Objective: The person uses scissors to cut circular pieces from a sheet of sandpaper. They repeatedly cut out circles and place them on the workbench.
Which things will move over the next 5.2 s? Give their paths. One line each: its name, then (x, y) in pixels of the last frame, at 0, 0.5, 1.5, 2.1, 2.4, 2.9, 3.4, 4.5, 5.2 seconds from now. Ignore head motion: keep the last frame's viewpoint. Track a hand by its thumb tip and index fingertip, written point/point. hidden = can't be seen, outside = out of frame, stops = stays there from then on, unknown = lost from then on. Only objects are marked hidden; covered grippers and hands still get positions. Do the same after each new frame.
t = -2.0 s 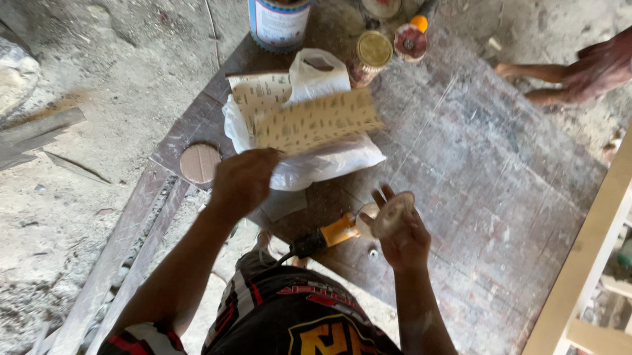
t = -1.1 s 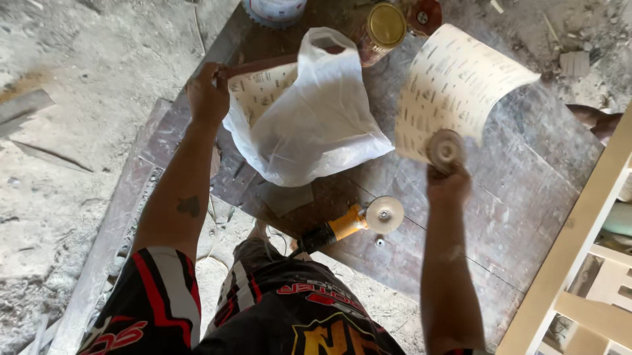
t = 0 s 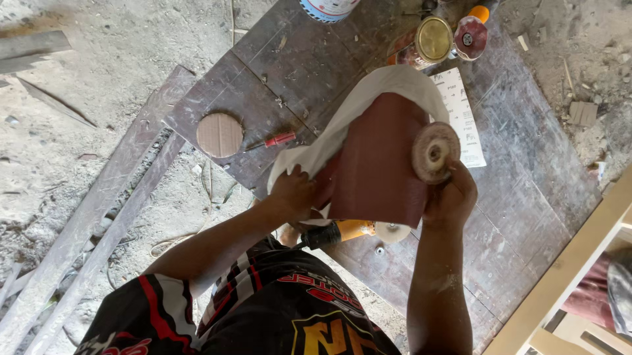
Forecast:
P40 sandpaper sheet with round cutouts: (377, 163) (402, 128) (361, 126) (438, 220) (448, 202) stops
white plastic bag: (326, 138) (341, 150) (542, 219) (542, 219) (398, 132) (334, 95) (313, 85) (320, 59) (320, 59)
round sanding disc: (436, 153) (460, 119) (454, 252) (425, 247) (414, 245) (401, 242) (419, 233) (409, 163) (409, 163)
left hand: (315, 217)/(315, 187) (342, 203)/(341, 162) (234, 51)/(237, 48) (421, 172)/(417, 171) (328, 148)/(333, 129) (347, 151)/(352, 135) (319, 127)/(310, 84) (265, 107)/(262, 92) (275, 74)/(274, 56)
right hand: (452, 160)/(442, 152) (457, 140)/(445, 127) (456, 264)/(457, 256) (432, 286)/(432, 280) (416, 263)/(419, 256) (414, 255)/(414, 244) (419, 243)/(422, 238) (436, 28)/(419, 9) outside

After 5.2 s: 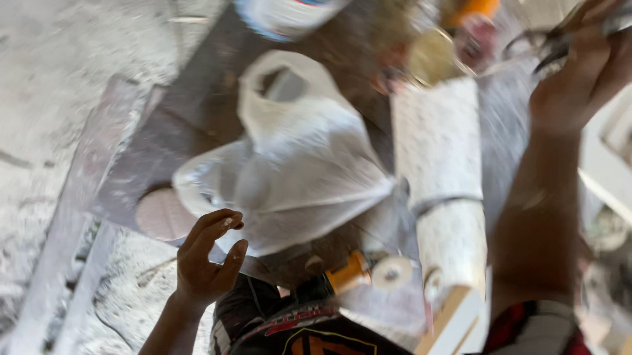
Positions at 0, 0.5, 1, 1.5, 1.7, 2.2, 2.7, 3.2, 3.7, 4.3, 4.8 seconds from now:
P40 sandpaper sheet with round cutouts: (452, 247) (452, 247) (452, 247) (452, 247) (452, 247) (452, 247) (395, 235) (373, 207) (391, 206) (419, 228) (419, 228)
round sanding disc: (433, 284) (433, 284) (454, 284) (419, 249) (411, 253) (407, 253) (375, 263) (393, 257) (353, 258) (357, 250) (391, 280)
orange angle grinder: (348, 274) (348, 274) (348, 274) (350, 243) (346, 233) (309, 201) (368, 246) stops
black-handled scissors: (538, 47) (423, 234) (411, 258) (403, 275) (397, 278) (394, 286) (370, 302) (373, 298) (376, 294) (406, 243) (406, 243)
slim pen: (499, 67) hidden hidden hidden hidden hidden hidden hidden hidden hidden (373, 287)
left hand: (244, 243)/(235, 221) (374, 303)/(375, 284) (369, 240)/(362, 239) (337, 248)/(334, 225) (334, 241)/(327, 220) (302, 215)/(287, 199) (390, 227)/(387, 208) (319, 243)/(312, 243) (330, 245)/(322, 234) (334, 252)/(342, 229) (375, 287)/(371, 266)
right hand: (574, 42)/(564, 36) (413, 211)/(408, 204) (428, 245)/(423, 239) (390, 240)/(411, 223) (378, 244)/(401, 225) (385, 250)/(392, 234) (359, 253)/(356, 243) (373, 253)/(373, 248) (358, 252)/(356, 242) (405, 218)/(390, 215) (374, 280)/(363, 280)

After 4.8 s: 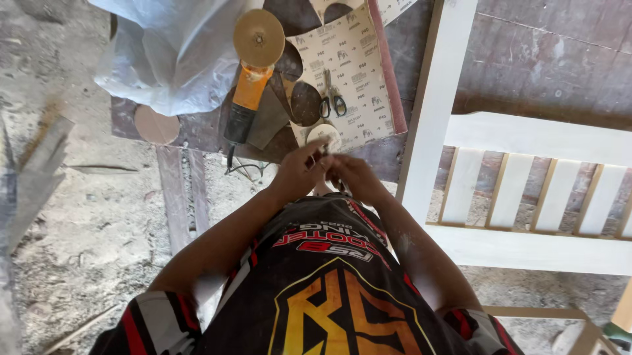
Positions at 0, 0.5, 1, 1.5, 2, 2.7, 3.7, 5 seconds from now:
slim pen: (334, 173) (383, 170) (372, 169) (357, 163) (341, 167) (339, 164) (332, 158) (317, 164)
left hand: (326, 165)/(323, 147) (328, 170)/(337, 163) (332, 176)/(340, 171) (322, 164)/(322, 140) (307, 156)/(306, 144) (303, 150)/(305, 133) (304, 147)/(307, 136) (306, 153)/(306, 146)
right hand: (334, 165)/(328, 171) (403, 167)/(386, 163) (383, 170)/(369, 170) (362, 177)/(358, 146) (334, 158)/(338, 133) (329, 155)/(336, 132) (332, 155)/(335, 132) (317, 156)/(314, 138)

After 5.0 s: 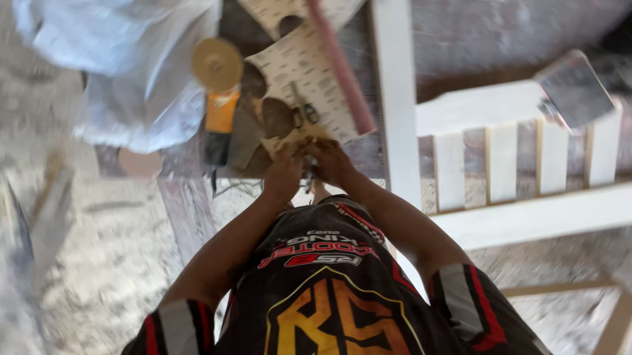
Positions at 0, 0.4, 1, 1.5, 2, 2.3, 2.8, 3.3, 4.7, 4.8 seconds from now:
round sanding disc: (304, 148) (293, 148) (293, 147) (291, 147) (292, 148) (289, 148) (295, 145) (307, 146) (319, 160) (318, 160)
slim pen: (308, 176) (326, 159) (287, 117) (278, 123) (278, 128) (285, 120) (314, 116) (348, 139) (331, 201) (329, 198)
left hand: (297, 166)/(297, 159) (309, 165)/(302, 147) (312, 170)/(305, 149) (313, 172)/(308, 152) (313, 175)/(309, 156) (309, 171)/(303, 149) (312, 162)/(305, 148) (316, 164)/(312, 153) (314, 160)/(321, 156) (317, 161)/(321, 158)
right hand: (308, 167)/(304, 150) (312, 150)/(313, 140) (273, 136)/(279, 131) (270, 138)/(275, 132) (270, 148)/(273, 141) (276, 136)/(278, 129) (298, 128)/(302, 124) (328, 140)/(332, 140) (319, 192)/(317, 182) (318, 191)/(316, 181)

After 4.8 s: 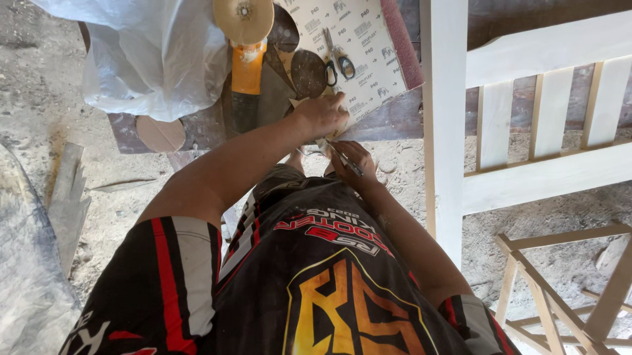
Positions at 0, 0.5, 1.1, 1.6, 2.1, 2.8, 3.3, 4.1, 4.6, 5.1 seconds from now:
P40 sandpaper sheet with round cutouts: (357, 51) (357, 51) (357, 51) (357, 51) (357, 51) (357, 51) (357, 51) (357, 51) (345, 47) (363, 68)
round sanding disc: (332, 120) hidden hidden (334, 123) hidden hidden hidden (270, 91) (284, 74) (284, 74)
black-handled scissors: (336, 60) (336, 60) (336, 60) (336, 60) (336, 60) (336, 60) (336, 60) (336, 60) (326, 70) (363, 128)
slim pen: (347, 161) (332, 162) (334, 168) (348, 162) (353, 152) (324, 137) (355, 145) (332, 99) (314, 59) (314, 59)
left hand: (331, 121)/(335, 118) (332, 119)/(340, 119) (329, 118)/(338, 119) (321, 117)/(340, 116) (330, 111)/(345, 110) (339, 109)/(351, 108) (330, 133)/(345, 111) (277, 119)/(272, 109) (311, 126)/(310, 132) (320, 140)/(326, 135)
right hand: (335, 154)/(333, 143) (321, 152)/(320, 141) (325, 156)/(323, 147) (337, 146)/(335, 143) (339, 142)/(338, 136) (321, 134)/(321, 126) (350, 140)/(351, 139) (332, 90)/(346, 84) (327, 80)/(341, 69) (355, 144)/(360, 145)

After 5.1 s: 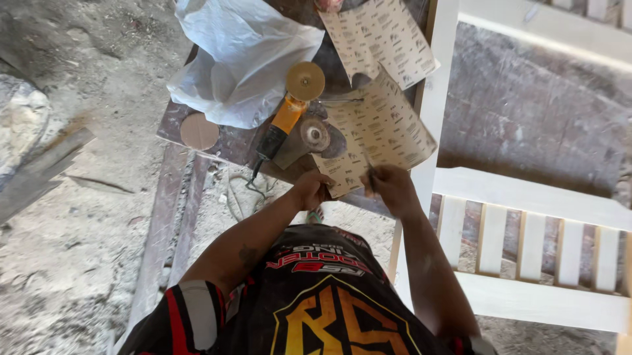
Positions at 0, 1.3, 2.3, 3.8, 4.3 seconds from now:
P40 sandpaper sheet with round cutouts: (377, 133) (341, 122) (352, 131) stops
black-handled scissors: (371, 172) (388, 221) (382, 235) stops
left hand: (332, 179)/(337, 178) (328, 201)/(333, 194) (346, 212)/(347, 199) (346, 212)/(348, 201) (343, 213)/(345, 194)
right hand: (365, 178)/(367, 182) (379, 227)/(368, 227) (383, 247)/(353, 237) (381, 247)/(353, 241) (382, 247)/(352, 243)

